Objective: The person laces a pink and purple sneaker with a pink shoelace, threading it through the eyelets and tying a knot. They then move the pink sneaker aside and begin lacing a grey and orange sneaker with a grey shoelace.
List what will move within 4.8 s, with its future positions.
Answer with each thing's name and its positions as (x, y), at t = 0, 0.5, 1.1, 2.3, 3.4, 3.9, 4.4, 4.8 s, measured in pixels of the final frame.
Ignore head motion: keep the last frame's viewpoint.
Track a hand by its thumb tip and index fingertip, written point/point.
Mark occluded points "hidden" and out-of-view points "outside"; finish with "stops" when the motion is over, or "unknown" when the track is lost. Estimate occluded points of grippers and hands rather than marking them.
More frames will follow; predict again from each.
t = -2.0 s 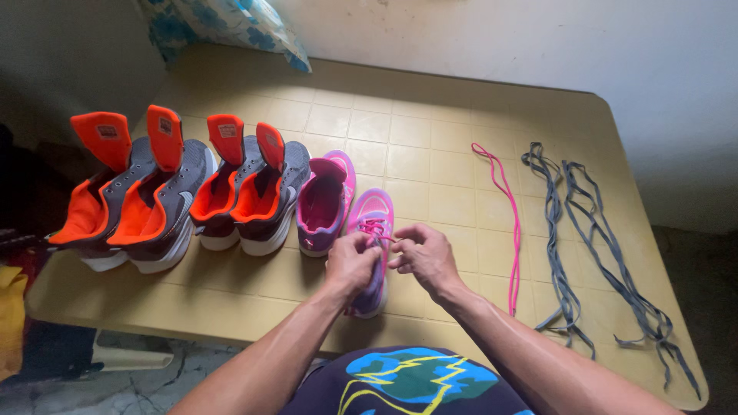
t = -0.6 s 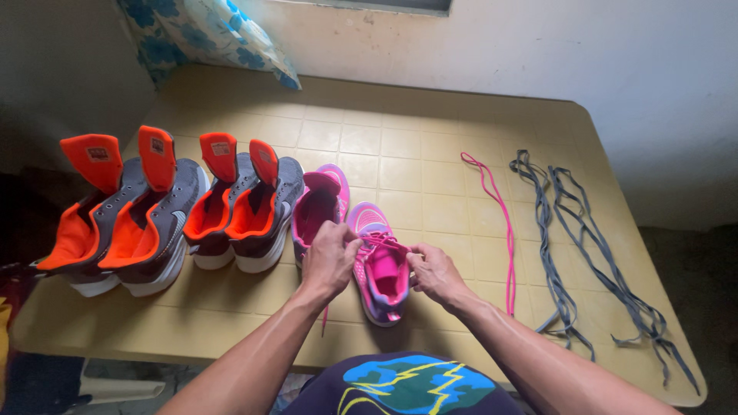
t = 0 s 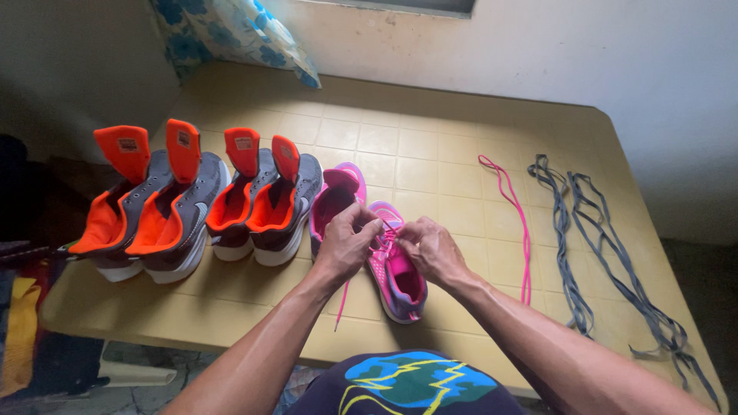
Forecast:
pink shoelace: (385, 236) (381, 227) (374, 242) (353, 258) (371, 253) (370, 250) stops
left hand: (380, 221)/(378, 225) (376, 232)/(367, 215) (340, 210)/(348, 220) (256, 213)/(270, 221) (363, 249)/(361, 259) (365, 249)/(368, 263) (343, 262)/(347, 279) (329, 258)/(333, 272)
right hand: (397, 240)/(398, 237) (394, 216)/(391, 211) (405, 235)/(411, 230) (378, 261)/(368, 254) (396, 247)/(394, 237) (389, 235)/(384, 243) (403, 228)/(392, 230) (398, 232)/(389, 236)

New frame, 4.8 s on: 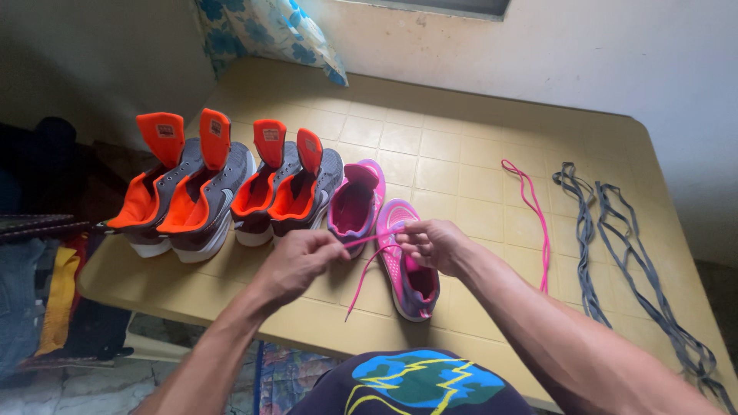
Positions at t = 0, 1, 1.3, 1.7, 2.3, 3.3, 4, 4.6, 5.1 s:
pink and purple sneaker: (407, 259) (403, 260) (404, 260) (404, 260) (411, 256) (413, 267) (418, 263) stops
pink shoelace: (378, 240) (387, 245) (388, 244) (391, 245) (418, 237) (417, 237) (433, 243) (416, 248) (424, 248)
left hand: (341, 247)/(345, 261) (321, 262)/(319, 254) (330, 268)/(327, 260) (365, 260)/(365, 254) (419, 258)/(416, 256) (409, 244)/(409, 232) (426, 259)/(420, 238) (431, 273)/(438, 279) (381, 236)/(386, 262)
right hand: (411, 227)/(402, 230) (406, 250)/(412, 246) (410, 250)/(413, 247) (425, 227)/(422, 233) (444, 222)/(439, 219) (426, 233)/(420, 237) (452, 233)/(443, 239) (453, 232)/(447, 235) (449, 237)/(443, 242)

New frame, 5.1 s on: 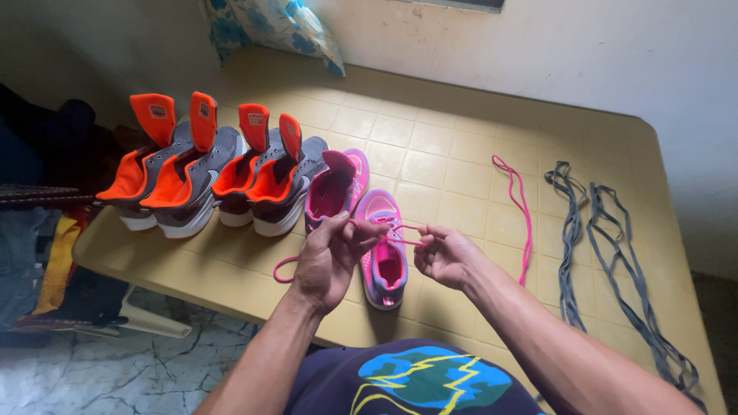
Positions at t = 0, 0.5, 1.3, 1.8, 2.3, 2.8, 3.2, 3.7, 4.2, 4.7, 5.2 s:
pink shoelace: (394, 233) (385, 233) (393, 231) (398, 248) (408, 237) (404, 220) (411, 215) (403, 233) (398, 225) (396, 228) (383, 234)
left hand: (340, 213)/(342, 238) (359, 223)/(355, 251) (315, 236)/(319, 249) (415, 221)/(417, 241) (404, 230)/(410, 239) (372, 215)/(380, 222) (376, 189)/(386, 187) (366, 207)/(376, 206) (382, 241)/(380, 220) (374, 245)/(379, 222) (367, 257)/(368, 234)
right hand: (430, 226)/(423, 230) (409, 235)/(396, 223) (434, 222)/(428, 226) (419, 234)/(420, 253) (435, 250)/(427, 262) (514, 206)/(511, 219) (474, 218)/(464, 231) (490, 253)/(474, 260) (499, 233)/(488, 239) (434, 239)/(465, 209) (416, 255)/(417, 229)

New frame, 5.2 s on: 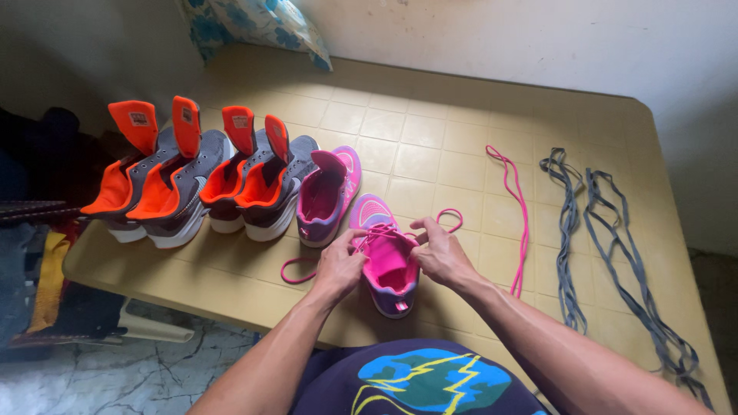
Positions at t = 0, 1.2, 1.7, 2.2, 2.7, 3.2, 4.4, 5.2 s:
pink and purple sneaker: (384, 255) (387, 260) (387, 260) (386, 265) (389, 266) (391, 265) (400, 248) (398, 250)
pink shoelace: (381, 232) (387, 239) (383, 239) (375, 248) (390, 244) (374, 243) (385, 242) (388, 237)
left hand: (365, 257)/(365, 233) (374, 272)/(367, 262) (359, 238)/(350, 243) (347, 220)/(345, 213) (384, 268)/(383, 250) (363, 225)/(360, 227) (378, 250)/(384, 235) (381, 234)/(387, 248)
right hand: (415, 253)/(415, 226) (417, 260)/(414, 237) (420, 261)/(417, 237) (422, 263)/(418, 239) (422, 264)/(418, 240) (427, 261)/(424, 233) (408, 264)/(405, 270) (403, 249)/(407, 267)

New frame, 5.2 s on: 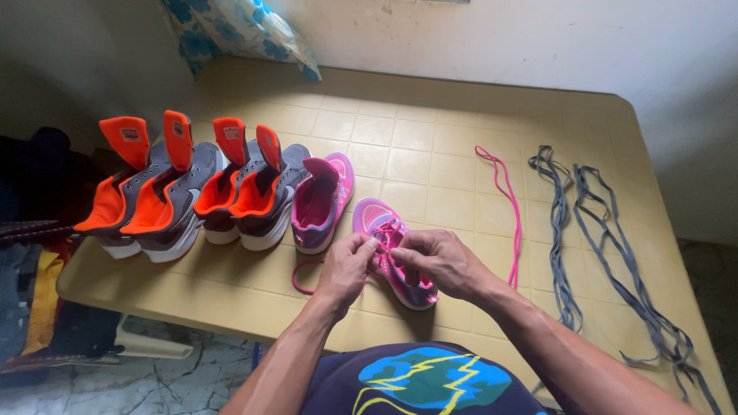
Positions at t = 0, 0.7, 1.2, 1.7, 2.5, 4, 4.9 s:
pink shoelace: (383, 240) (378, 246) (385, 235) (383, 236) (378, 251) (365, 247) (396, 230)
left hand: (376, 237)/(383, 251) (365, 247)/(358, 256) (383, 250)/(381, 256) (396, 257)/(390, 267) (372, 258)/(377, 264) (324, 252)/(319, 240) (397, 236)/(404, 225)
right hand: (397, 250)/(403, 268) (434, 244)/(438, 235) (372, 239)/(379, 253) (383, 242)/(377, 245) (392, 253)/(383, 257) (399, 236)/(401, 234) (413, 228)/(415, 223)

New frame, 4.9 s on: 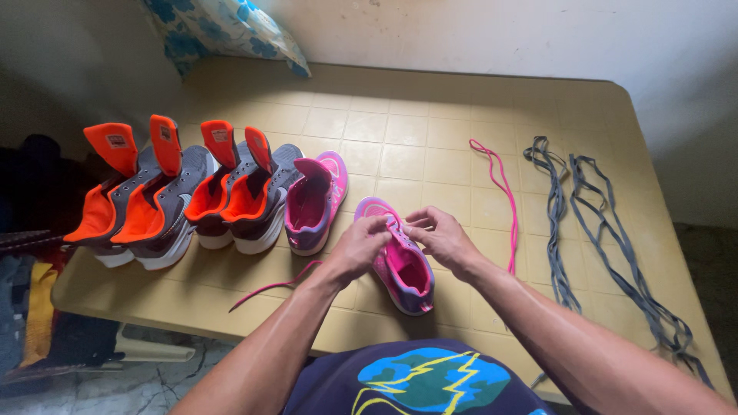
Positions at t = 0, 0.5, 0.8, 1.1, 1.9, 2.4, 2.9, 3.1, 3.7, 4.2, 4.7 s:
pink shoelace: (389, 231) (393, 231) (398, 234) (393, 227) (401, 238) (407, 240) (392, 242) (393, 242) (389, 242) (392, 240) (402, 235)
left hand: (390, 236)/(397, 224) (391, 223)/(392, 205) (397, 248)/(398, 239) (387, 222)/(396, 226) (414, 261)/(416, 268) (399, 246)/(413, 257) (398, 277)/(394, 284) (400, 278)/(403, 286) (394, 282)/(396, 292) (401, 274)/(409, 285) (389, 262)/(399, 249)
right hand: (406, 227)/(408, 222) (399, 224)/(397, 232) (415, 215)/(408, 225) (407, 243)/(391, 236) (423, 220)/(412, 225) (445, 235)/(437, 235) (422, 226)/(413, 230) (413, 222)/(405, 226) (401, 234)/(395, 235) (402, 229)/(397, 231) (419, 212)/(417, 214)

